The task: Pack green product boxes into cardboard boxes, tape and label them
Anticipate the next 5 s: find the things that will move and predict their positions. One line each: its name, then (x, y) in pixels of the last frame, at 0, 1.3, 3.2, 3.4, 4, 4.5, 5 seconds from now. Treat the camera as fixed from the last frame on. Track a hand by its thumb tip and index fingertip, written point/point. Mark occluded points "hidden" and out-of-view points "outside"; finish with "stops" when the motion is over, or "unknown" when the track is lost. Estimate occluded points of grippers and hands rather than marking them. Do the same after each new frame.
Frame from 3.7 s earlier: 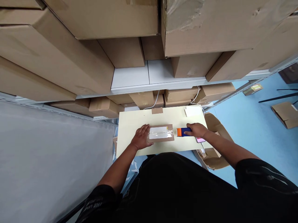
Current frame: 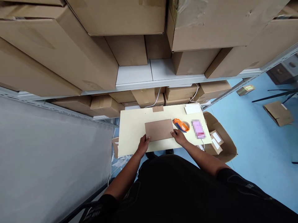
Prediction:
small brown cardboard box: (159, 130) (164, 128) (158, 131) (157, 132) (153, 134) (155, 125) (154, 124)
orange and blue tape dispenser: (181, 126) (186, 131) hidden (174, 149) (173, 143) (168, 121) (172, 132)
left hand: (150, 137)/(149, 134) (183, 123)/(182, 126) (170, 124)/(171, 122) (173, 124)/(173, 122) (144, 149)/(153, 132) (160, 137)/(156, 124) (161, 137)/(156, 123)
right hand: (171, 132)/(171, 135) (189, 137)/(190, 132) unknown

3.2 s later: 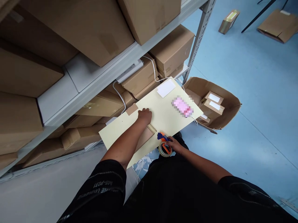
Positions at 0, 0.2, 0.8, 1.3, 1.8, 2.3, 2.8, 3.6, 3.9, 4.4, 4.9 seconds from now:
small brown cardboard box: (142, 134) (138, 139) (139, 140) (134, 130) (134, 130) (134, 130) (132, 133) (134, 135) stops
orange and blue tape dispenser: hidden (164, 146) (160, 140) (146, 118) (155, 128) (154, 127) (153, 125) (154, 127) (162, 140) (155, 131) (144, 120)
left hand: (150, 121)/(151, 117) (149, 122)/(149, 118) (134, 161)/(134, 141) (145, 141)/(132, 130) (146, 140)/(133, 129) (147, 138)/(134, 129) (145, 142)/(135, 132) (143, 141)/(136, 131) (144, 140)/(136, 130) (147, 139)/(136, 131) (148, 144)/(135, 134)

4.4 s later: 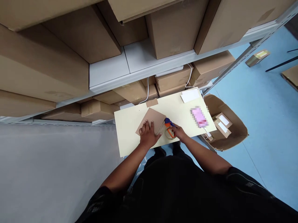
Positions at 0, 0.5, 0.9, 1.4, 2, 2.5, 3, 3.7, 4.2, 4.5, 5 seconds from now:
orange and blue tape dispenser: (169, 128) (162, 116) (171, 128) (172, 141) (164, 116) (170, 127) (169, 133) (163, 120) (165, 133) (167, 142) (160, 147)
left hand: (161, 133)/(152, 122) (159, 138)/(151, 125) (159, 138)/(151, 125) (162, 134)/(151, 123) (151, 137)/(151, 128) (151, 135)/(151, 126) (158, 136)/(152, 126) stops
right hand: (170, 126)/(169, 124) (161, 115)/(162, 115) (170, 126)/(169, 126) (173, 140)/(171, 133) (164, 117)/(165, 116) (171, 128)/(169, 124) (169, 133)/(167, 129) (164, 121)/(163, 118) unknown

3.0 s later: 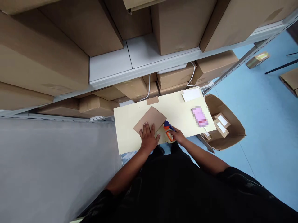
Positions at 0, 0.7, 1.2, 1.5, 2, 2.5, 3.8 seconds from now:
orange and blue tape dispenser: (169, 131) (164, 118) (166, 131) (167, 140) (160, 145) (175, 121) (175, 120)
right hand: (169, 131)/(168, 127) (164, 119)/(163, 116) unknown

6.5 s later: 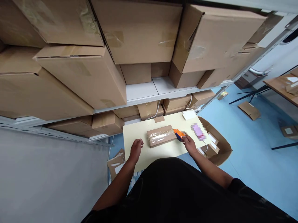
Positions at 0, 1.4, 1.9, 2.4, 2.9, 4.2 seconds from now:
left hand: (141, 139)/(142, 141) (185, 116)/(183, 117) (186, 115)/(186, 116) (187, 114)/(186, 115) (188, 115)/(185, 115) (194, 116)/(195, 116)

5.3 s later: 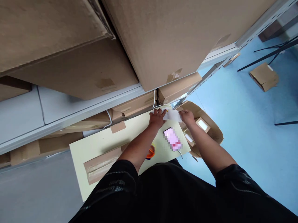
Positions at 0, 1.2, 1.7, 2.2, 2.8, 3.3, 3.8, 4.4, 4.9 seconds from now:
white label sheet: (173, 115) (183, 119) (136, 142) (96, 204) outside outside outside outside outside
left hand: (166, 120)/(166, 110) (167, 118)/(163, 111) (133, 144)/(137, 141) (68, 208)/(83, 199) outside outside outside outside outside
right hand: (180, 111)/(180, 115) (186, 120)/(186, 121) (141, 156)/(142, 149) (94, 186)/(111, 183) outside outside outside outside outside

